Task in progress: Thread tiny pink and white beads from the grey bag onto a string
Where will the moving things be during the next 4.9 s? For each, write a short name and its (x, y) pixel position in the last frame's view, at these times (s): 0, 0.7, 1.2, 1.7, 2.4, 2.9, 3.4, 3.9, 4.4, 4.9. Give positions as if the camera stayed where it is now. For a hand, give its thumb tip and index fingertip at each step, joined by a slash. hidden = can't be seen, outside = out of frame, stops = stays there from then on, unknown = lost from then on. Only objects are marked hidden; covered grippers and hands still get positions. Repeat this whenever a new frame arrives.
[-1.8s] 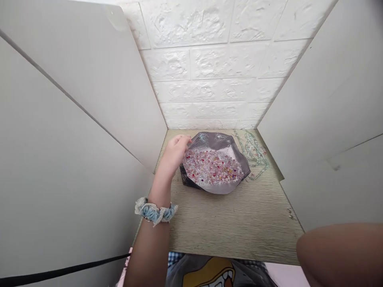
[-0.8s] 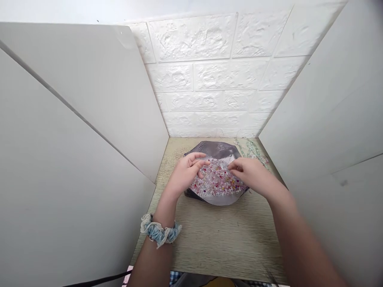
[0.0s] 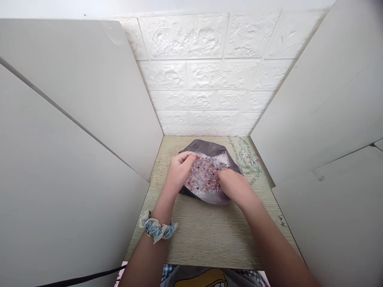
thin clear beading string: (203, 161) (207, 162) (206, 162) (212, 162) (211, 160) (211, 161) (206, 163) stops
right hand: (226, 179)/(221, 184) (217, 167)/(219, 174) (215, 163)/(212, 162) (219, 160)/(216, 160) (217, 161)/(213, 160) (215, 161)/(211, 160) (212, 165)/(205, 165) (213, 163)/(210, 162) stops

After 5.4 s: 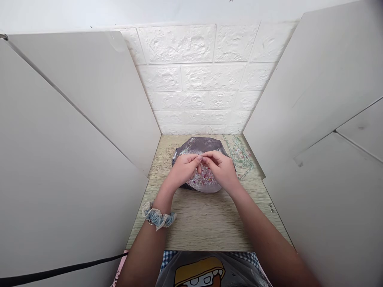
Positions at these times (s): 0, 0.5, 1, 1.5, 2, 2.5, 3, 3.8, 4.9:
left hand: (203, 157)/(200, 171) (204, 161)/(200, 175) (204, 158)/(202, 171) (205, 156)/(202, 170) (203, 156)/(204, 165) (205, 157)/(202, 166) (203, 159)/(206, 156) (206, 159)/(208, 167) (194, 152)/(197, 156)
right hand: (204, 158)/(200, 158) (208, 162)/(204, 168) (208, 160)/(203, 161) (207, 161)/(202, 163) (209, 160)/(203, 160) (208, 161)/(202, 160) (206, 161)/(202, 161) (208, 162)/(205, 165) (215, 160)/(209, 167)

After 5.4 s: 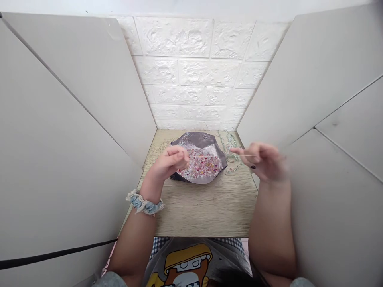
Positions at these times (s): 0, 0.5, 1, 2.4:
thin clear beading string: (220, 155) (210, 141) (198, 149) (209, 157)
small dark bead: (253, 167) (261, 140) (231, 163) (214, 166)
left hand: (183, 152)/(185, 162) (140, 132)/(143, 132) (141, 131)/(144, 130) (205, 158)/(206, 164)
right hand: (262, 151)/(257, 162) (293, 145)/(273, 152) (238, 159)/(234, 162) (212, 164)/(206, 149)

